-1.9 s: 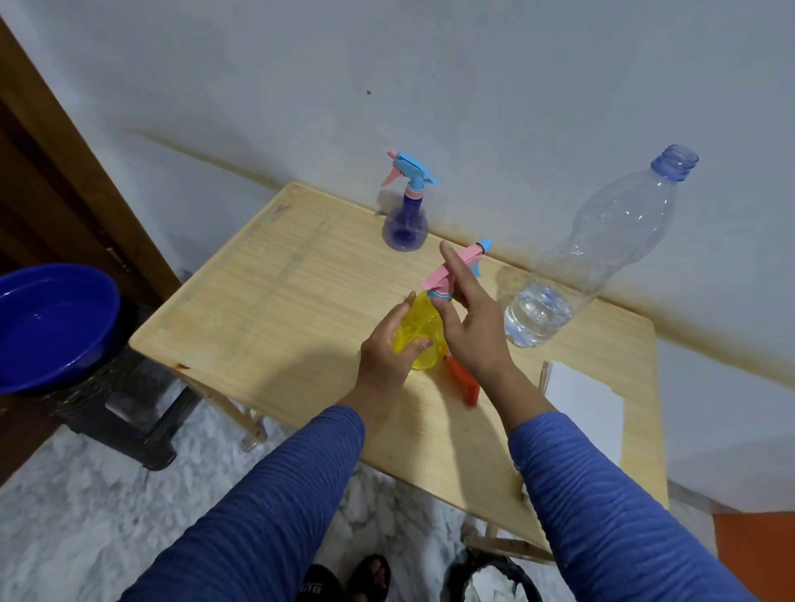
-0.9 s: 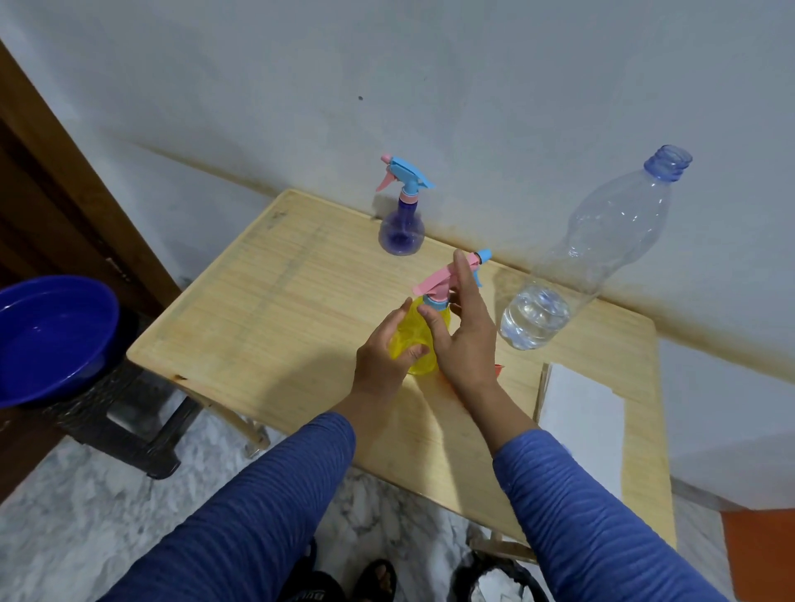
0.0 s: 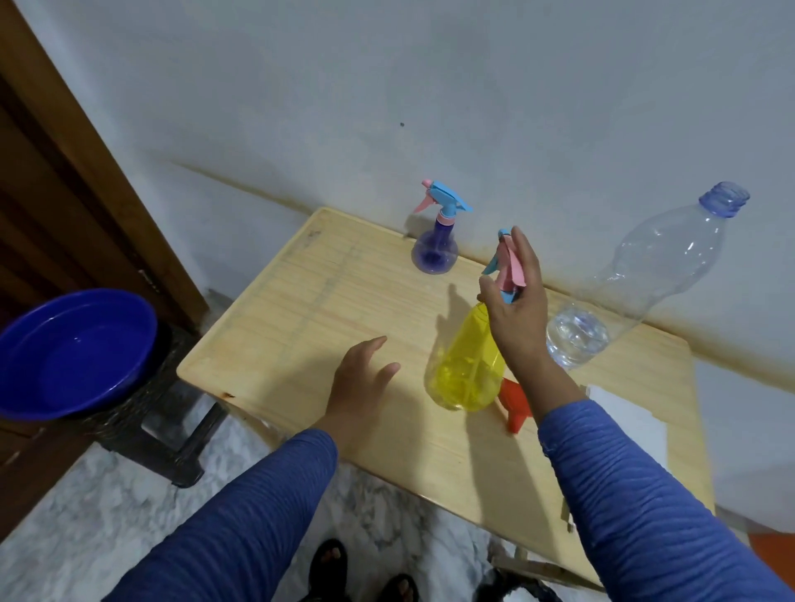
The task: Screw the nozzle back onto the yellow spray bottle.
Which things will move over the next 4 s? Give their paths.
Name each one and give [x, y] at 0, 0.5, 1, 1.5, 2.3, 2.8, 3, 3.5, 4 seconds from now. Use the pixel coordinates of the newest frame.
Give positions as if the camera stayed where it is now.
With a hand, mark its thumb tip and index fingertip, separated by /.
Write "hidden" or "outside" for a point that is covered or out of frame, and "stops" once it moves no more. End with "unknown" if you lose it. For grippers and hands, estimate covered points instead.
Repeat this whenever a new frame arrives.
yellow spray bottle with pink nozzle: [477, 350] [462, 364] [467, 389] [470, 389] [450, 350] [448, 367] [449, 367] [479, 307] [499, 257]
left hand: [395, 364]/[384, 339] [354, 367]/[337, 344] [352, 366]/[334, 344] [354, 364]/[335, 343] [352, 368]/[336, 344] [428, 370]/[429, 340] [428, 379]/[431, 343] [461, 317]/[457, 289] [484, 266]/[477, 246]
right hand: [484, 280]/[513, 228] [463, 290]/[470, 255] [456, 295]/[441, 293] [459, 295]/[445, 295] [450, 293]/[451, 264] [447, 368]/[468, 336] [449, 379]/[482, 351] [487, 312]/[514, 291] [508, 259]/[526, 241]

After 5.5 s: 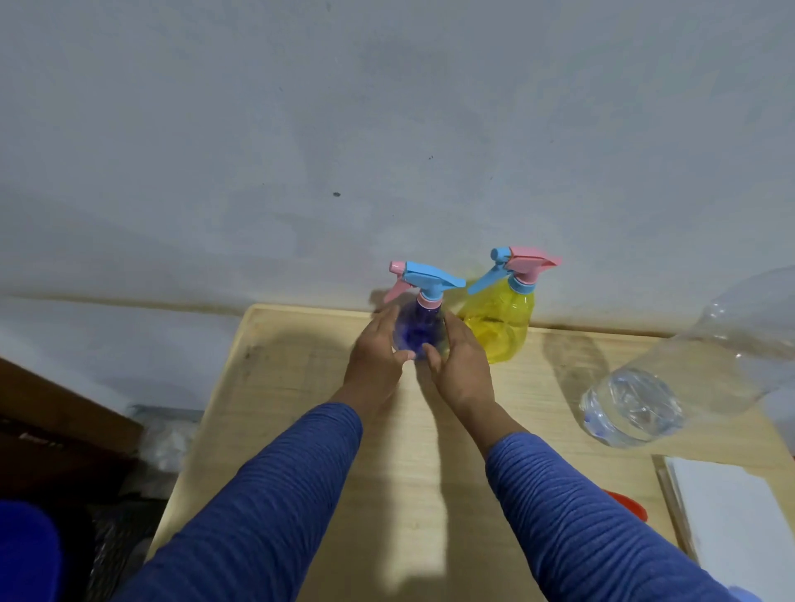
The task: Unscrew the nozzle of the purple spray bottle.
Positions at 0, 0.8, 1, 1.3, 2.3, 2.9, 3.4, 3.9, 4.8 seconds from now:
purple spray bottle: [421, 330] [420, 424] [462, 492] [504, 553] [498, 560] [507, 571] [499, 548] stops
blue spray nozzle with pink trigger: [427, 279] [425, 374] [475, 446] [526, 514] [557, 592] outside outside outside outside
left hand: [413, 355]/[399, 305] [417, 464]/[416, 400] [463, 546]/[463, 473] outside/[489, 518] [520, 594]/[481, 520] outside/[486, 519] [507, 590]/[478, 510] [516, 601]/[480, 511] [504, 585]/[477, 505]
right hand: [427, 347]/[439, 310] [421, 445]/[437, 396] [463, 512]/[477, 456] [507, 582]/[519, 517] [531, 564]/[548, 493] outside/[536, 500] [554, 598]/[531, 503] [550, 595]/[536, 500] [544, 597]/[566, 484]

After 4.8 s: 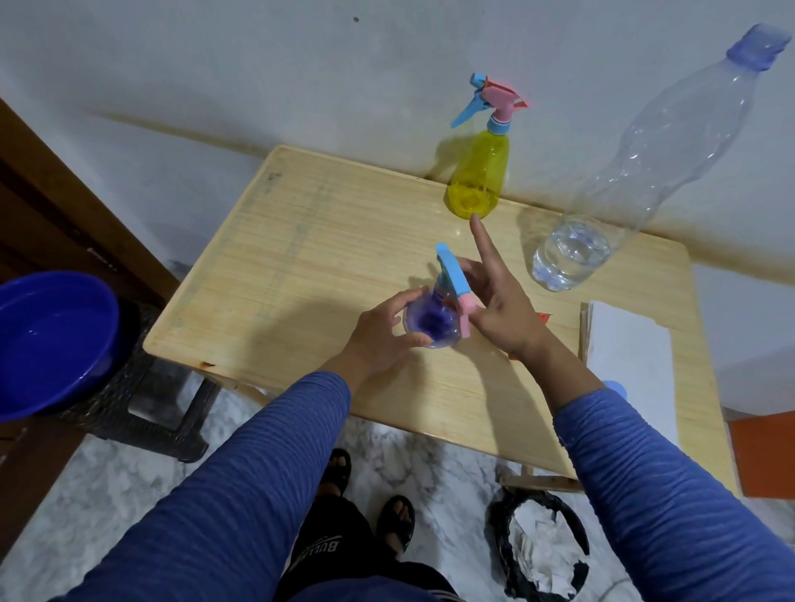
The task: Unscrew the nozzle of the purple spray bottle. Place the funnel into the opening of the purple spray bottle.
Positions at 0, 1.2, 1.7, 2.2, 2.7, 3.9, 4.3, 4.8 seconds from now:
blue spray nozzle with pink trigger: [455, 277] [439, 212] [441, 246] [426, 254] stops
red plastic funnel: [542, 320] [542, 320] [542, 320] [542, 320] [529, 334] [457, 260] stops
left hand: [429, 338]/[423, 289] [432, 338]/[423, 289] [432, 338]/[426, 290] [433, 342]/[430, 294] [435, 341]/[430, 291] [430, 339]/[424, 290] [437, 340]/[425, 286] [448, 336]/[426, 289]
right hand: [443, 296]/[471, 214] [445, 230]/[445, 191] [445, 259]/[450, 225] [488, 262]/[502, 234] [516, 329]/[527, 308] [462, 293]/[451, 271] [490, 293]/[503, 238] [620, 173]/[739, 128]

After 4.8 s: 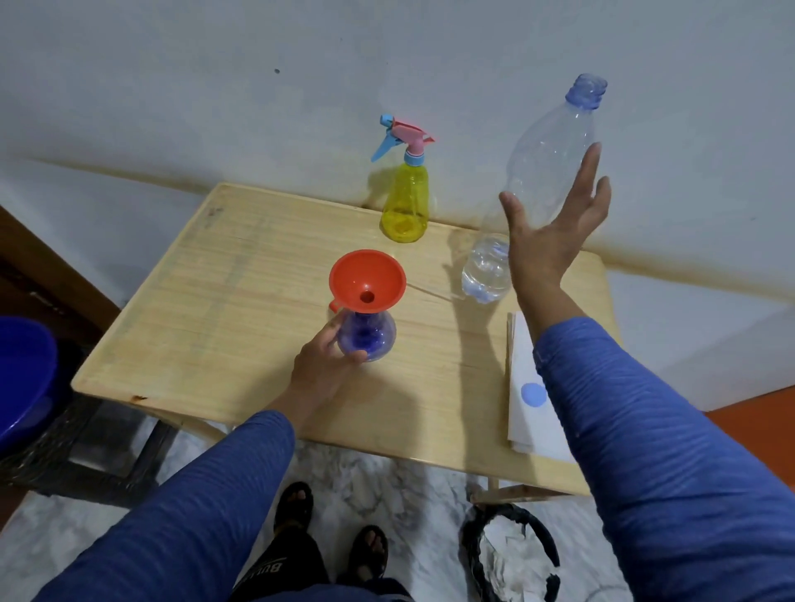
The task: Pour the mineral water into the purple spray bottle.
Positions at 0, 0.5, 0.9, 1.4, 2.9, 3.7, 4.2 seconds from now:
large clear plastic water bottle: [535, 189] [522, 185] [482, 213] [469, 312] [520, 309] [518, 302] [519, 296]
right hand: [503, 195]/[590, 155] [494, 194]/[576, 133] [456, 225]/[516, 114] [445, 318]/[412, 221] [508, 324]/[423, 262] [507, 316]/[419, 259] [512, 312]/[423, 258]

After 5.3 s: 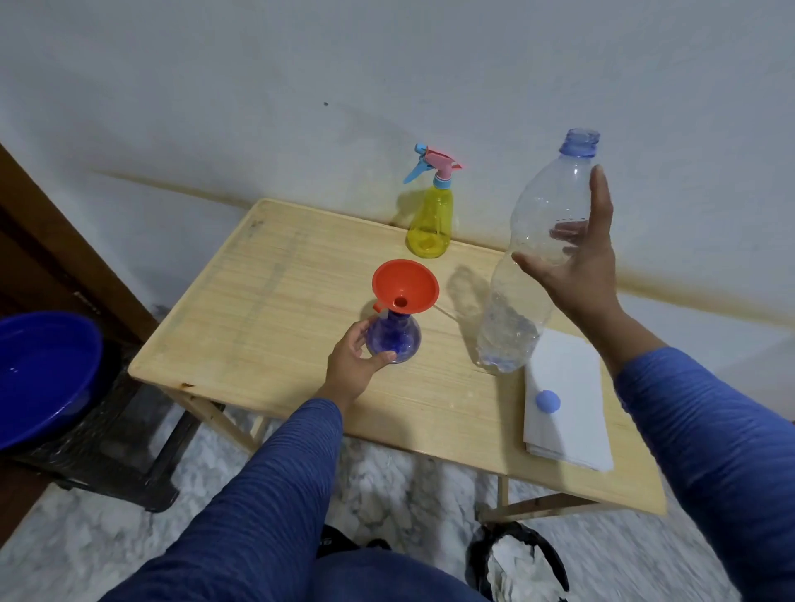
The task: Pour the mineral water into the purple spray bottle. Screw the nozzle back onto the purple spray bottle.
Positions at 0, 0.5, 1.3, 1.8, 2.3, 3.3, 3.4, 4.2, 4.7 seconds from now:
red plastic funnel: [405, 287] [405, 287] [405, 287] [411, 275] [424, 254] [433, 258] [435, 261] [426, 277] [426, 277]
right hand: [513, 255]/[592, 170] [515, 263]/[609, 213] [416, 329]/[423, 296] [428, 291]/[428, 278] [449, 253]/[447, 244] [454, 263]/[453, 262] [447, 266]/[463, 264] [404, 293]/[408, 274] [402, 276]/[412, 260]

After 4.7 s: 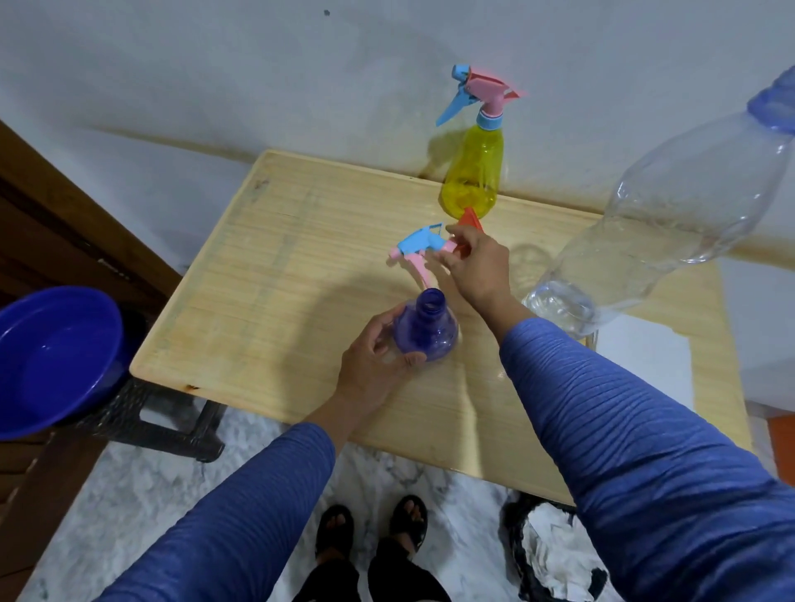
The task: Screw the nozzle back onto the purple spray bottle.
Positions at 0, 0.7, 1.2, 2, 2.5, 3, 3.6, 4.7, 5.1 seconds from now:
purple spray bottle: [426, 328] [423, 329] [422, 330] [419, 330] [419, 330] [417, 337] [413, 336] stops
blue spray nozzle with pink trigger: [420, 245] [499, 104] [504, 154] [430, 269] [429, 266] [433, 253] [435, 245] [439, 246] [447, 254]
left hand: [425, 360]/[408, 311] [427, 361]/[406, 312] [426, 359]/[407, 310] [424, 356]/[402, 309] [422, 358]/[400, 312] [430, 367]/[400, 314] [424, 365]/[393, 311] stops
right hand: [433, 253]/[447, 229] [483, 166]/[544, 82] [481, 204]/[525, 135] [413, 305]/[450, 241] [418, 301]/[429, 253] [423, 292]/[449, 229] [417, 288]/[441, 222] [434, 288]/[427, 226] [424, 281]/[437, 225]

